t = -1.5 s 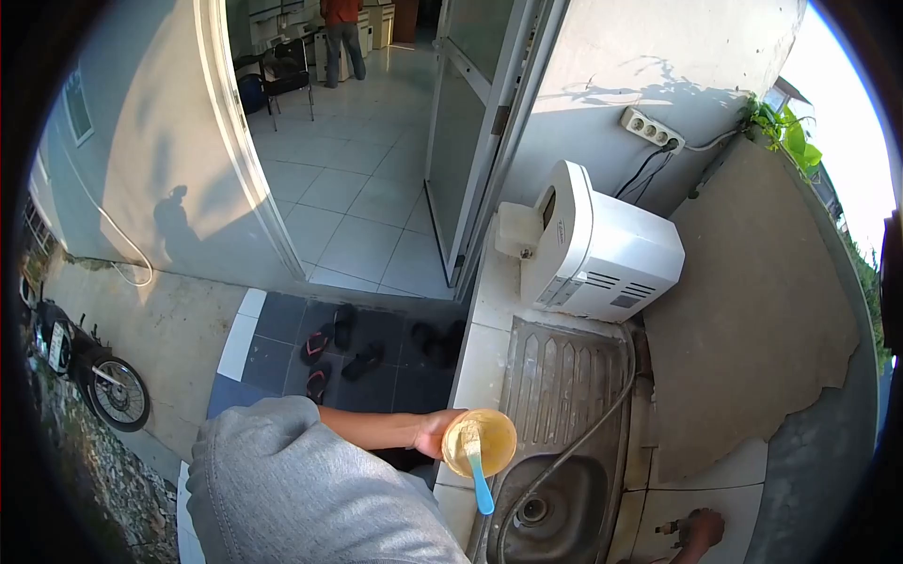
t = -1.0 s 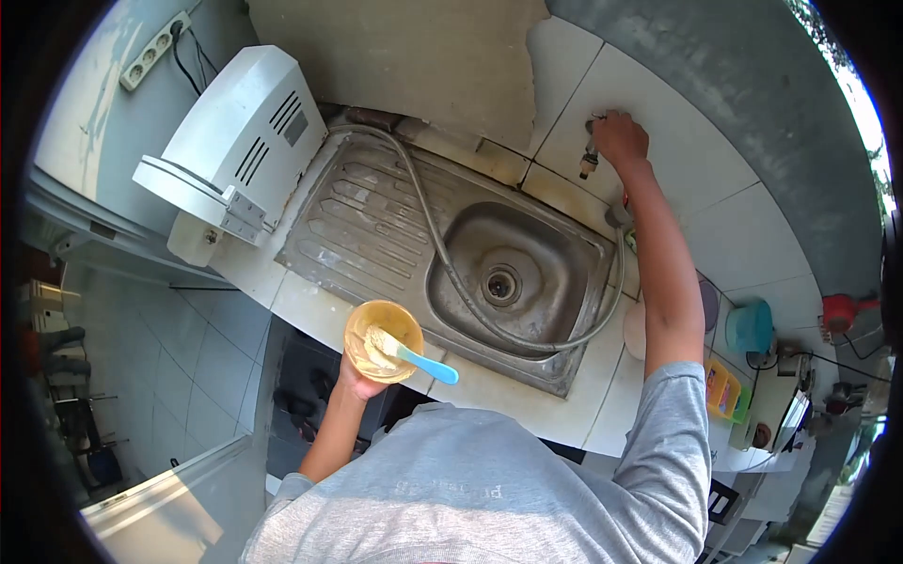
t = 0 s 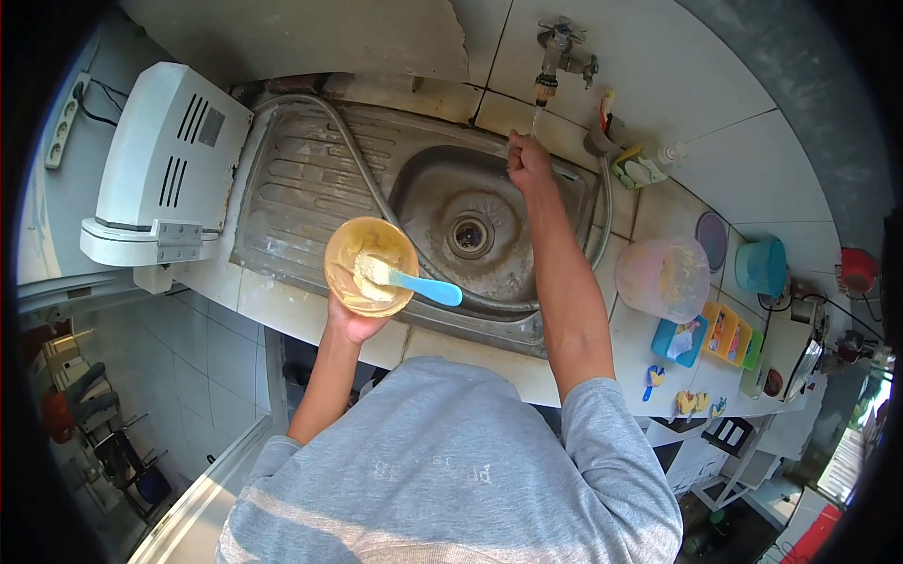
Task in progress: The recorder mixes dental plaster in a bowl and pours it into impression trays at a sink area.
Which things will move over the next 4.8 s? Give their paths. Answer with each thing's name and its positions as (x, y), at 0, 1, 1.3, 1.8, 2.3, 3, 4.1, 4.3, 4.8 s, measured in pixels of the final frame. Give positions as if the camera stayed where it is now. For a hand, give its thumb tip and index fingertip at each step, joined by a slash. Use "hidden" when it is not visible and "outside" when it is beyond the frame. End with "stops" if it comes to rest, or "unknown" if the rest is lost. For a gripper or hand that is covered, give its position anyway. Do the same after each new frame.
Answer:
yellow mixing bowl: (371, 266) (406, 204) (415, 205) (436, 209) (447, 210) (448, 214) (449, 176) (447, 166) (456, 159)
blue spatula: (411, 282) (424, 220) (425, 216) (419, 226) (433, 220) (437, 223) (470, 176) (489, 158) (512, 148)
left hand: (344, 254)/(383, 240) (367, 191)/(398, 180) (374, 197)/(405, 181) (400, 199)/(430, 182) (404, 192)/(436, 183) (404, 209)/(431, 192) (406, 139)/(437, 135) (410, 125)/(439, 122) (427, 116)/(446, 109)
right hand: (516, 131)/(519, 137) (524, 142)/(517, 143) (537, 164)/(529, 169) (447, 201)/(464, 191) (480, 228)/(472, 215) (471, 232)/(465, 224) (512, 185)/(497, 166) (519, 170)/(503, 151) (529, 164)/(517, 147)

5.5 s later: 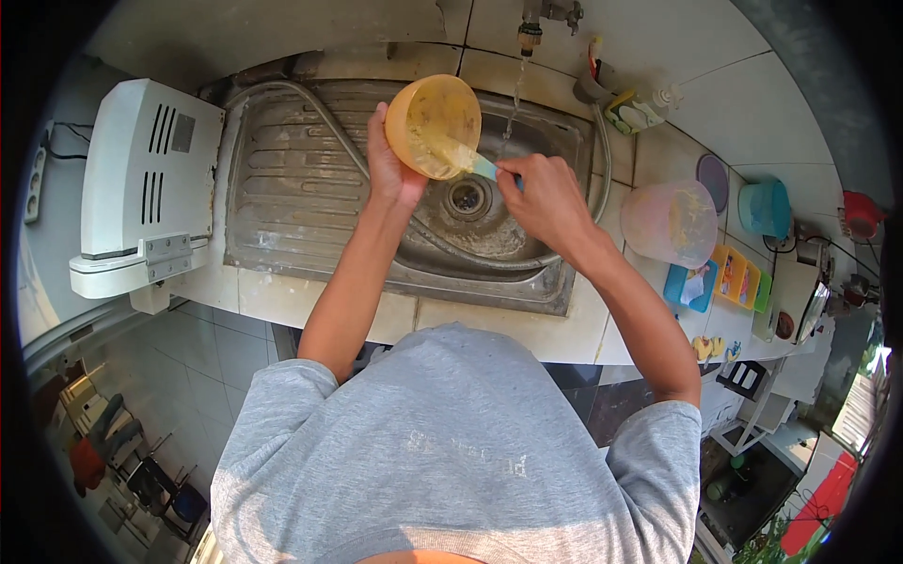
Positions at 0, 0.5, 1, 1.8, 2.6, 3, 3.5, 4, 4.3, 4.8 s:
yellow mixing bowl: (433, 127) (439, 170) (476, 213) (624, 288) (628, 301) stops
blue spatula: (478, 165) (457, 201) (508, 217) (632, 330) (633, 333) (633, 333) (633, 333) (633, 333) (633, 333) (631, 309)
translucent plastic powder tub: (670, 221) (670, 221) (670, 221) (670, 221) (678, 238) (664, 283) (641, 294) (682, 225) (684, 204) (684, 204)
pink measuring scoop: hidden hidden hidden (635, 204) (725, 290) (725, 304) (714, 325) (710, 256) (669, 202) (669, 202)
left hand: (380, 101)/(423, 91) (405, 151)/(442, 137) (441, 174)/(476, 168) (578, 261)/(602, 270) (644, 236)/(650, 199) (605, 272)/(653, 261) (591, 284)/(617, 300) (645, 218)/(655, 171) (662, 200)/(662, 193) (587, 201)/(575, 223)
right hand: (508, 167)/(504, 163) (497, 203)/(490, 193) (531, 206)/(525, 192) (678, 240)/(671, 232) (734, 324)/(734, 315) (718, 348)/(717, 340) (704, 370)/(703, 362) (732, 332)/(728, 315) (719, 301)/(713, 291) (627, 317)/(632, 313)

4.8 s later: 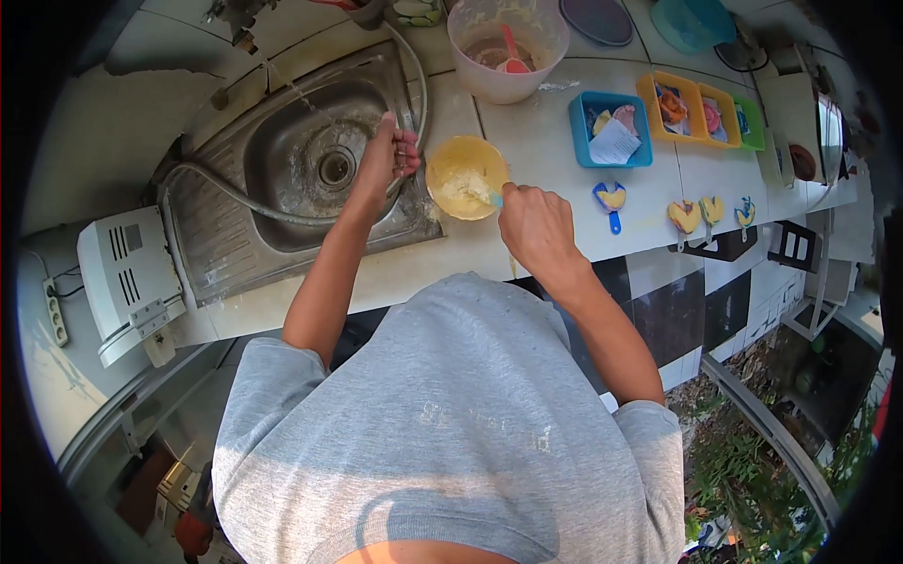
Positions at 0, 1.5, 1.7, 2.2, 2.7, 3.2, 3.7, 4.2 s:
yellow mixing bowl: (467, 178) (419, 179) (393, 164) (354, 156) (268, 189) (281, 190) (286, 200) (295, 222)
blue spatula: (492, 197) (408, 167) (434, 144) (364, 170) (318, 191) (331, 185) (339, 191) (346, 216)
left hand: (392, 114)/(420, 138) (408, 143)/(443, 133) (376, 136)/(409, 119) (346, 149)/(372, 125) (266, 196)/(282, 171) (284, 195)/(294, 169) (286, 195)/(299, 169) (288, 212)/(305, 189)
right hand: (507, 209)/(516, 201) (458, 173)/(426, 153) (468, 157)/(465, 147) (405, 181)/(399, 163) (319, 65)/(318, 68) (322, 128)/(330, 129) (341, 130)/(337, 121) (435, 240)/(454, 196)

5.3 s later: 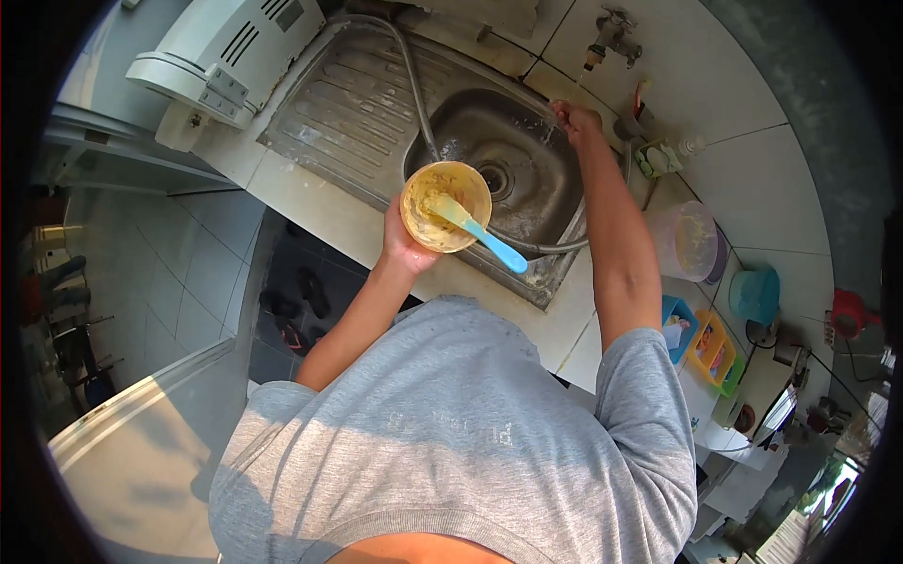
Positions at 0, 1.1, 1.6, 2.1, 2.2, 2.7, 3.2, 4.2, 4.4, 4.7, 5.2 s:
yellow mixing bowl: (446, 206) (465, 218) (470, 179) (503, 116) (501, 118) (492, 129) (499, 161) (499, 175) (502, 184) (534, 196) (494, 202)
blue spatula: (478, 231) (469, 190) (491, 166) (562, 114) (567, 116) (542, 122) (521, 163) (514, 178) (529, 188) (554, 204) (512, 239)
left hand: (412, 189)/(443, 174) (441, 169)/(475, 177) (437, 137)/(474, 142) (480, 64)/(509, 74) unknown
right hand: (557, 102)/(553, 103) (493, 202)/(478, 185) (534, 197)/(518, 179) (576, 146)/(559, 117) (572, 142)/(561, 115) (560, 156)/(551, 133) (537, 194)/(536, 195) (542, 205)/(537, 197) (540, 219)/(538, 213) (555, 239)/(555, 239) (591, 132)/(597, 135)

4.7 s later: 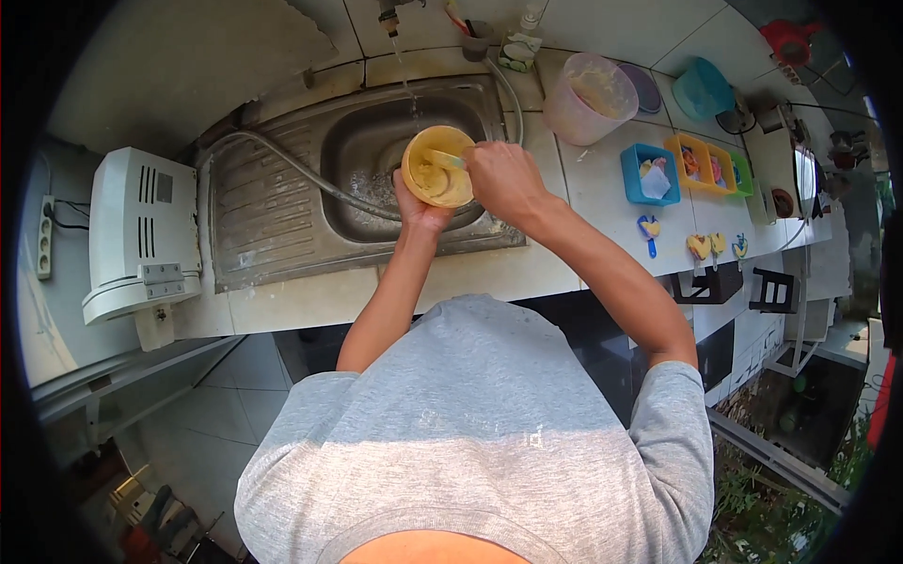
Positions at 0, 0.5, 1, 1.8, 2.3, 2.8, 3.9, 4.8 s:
yellow mixing bowl: (439, 166) (409, 198) (353, 300) (355, 312) (369, 285) (504, 260) (722, 309) (754, 255)
blue spatula: (450, 159) (447, 214) (393, 301) (395, 309) (414, 287) (538, 287) (725, 346) (770, 305)
left hand: (403, 161)/(427, 145) (375, 193)/(394, 173) (321, 302)/(331, 276) (326, 320)/(329, 298) (334, 294)/(347, 270) (485, 228)/(513, 229) (719, 291)/(730, 291) (750, 241)/(758, 241)
right hand: (474, 186)/(476, 186) (429, 82)/(439, 79) (410, 85)/(408, 86) outside (413, 146)/(410, 132) (598, 371)/(603, 371) (717, 371)/(728, 354) (771, 318)/(769, 309)

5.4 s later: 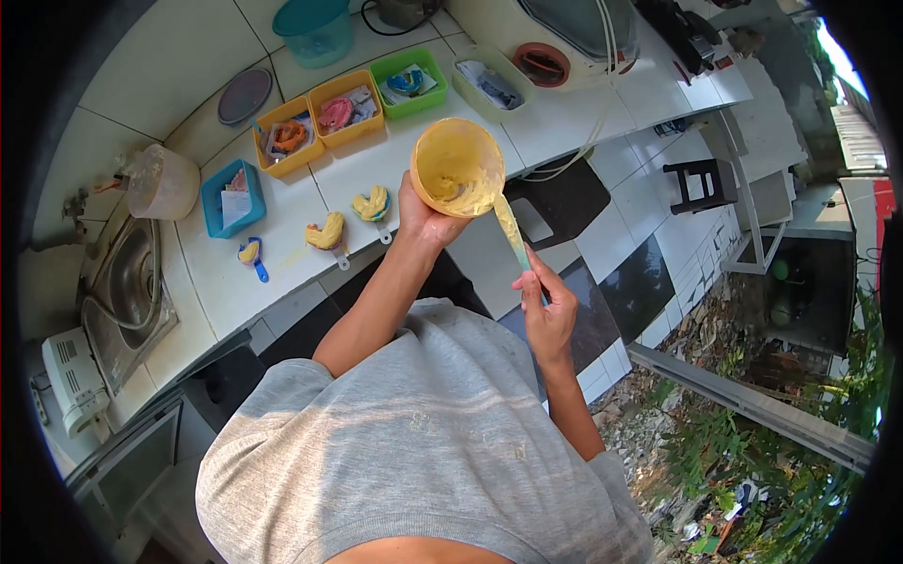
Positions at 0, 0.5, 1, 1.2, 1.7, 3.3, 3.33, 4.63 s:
blue spatula: (516, 243) (524, 249) (523, 244) (513, 206) (524, 209) (491, 129) (496, 132) (470, 193)
left hand: (430, 156)/(458, 139) (439, 166)/(464, 146) (429, 156)/(453, 135) (433, 152)/(463, 134) (415, 146)/(452, 125) (430, 142)/(471, 149) (426, 138)/(470, 144) (419, 166)/(445, 151)
right hand: (521, 270)/(524, 244) (531, 274)/(534, 251) (527, 267)/(529, 244) (523, 236)/(525, 214) (530, 240)/(534, 217) (519, 126)/(518, 124) (531, 126)/(531, 126) (485, 210)/(486, 209)

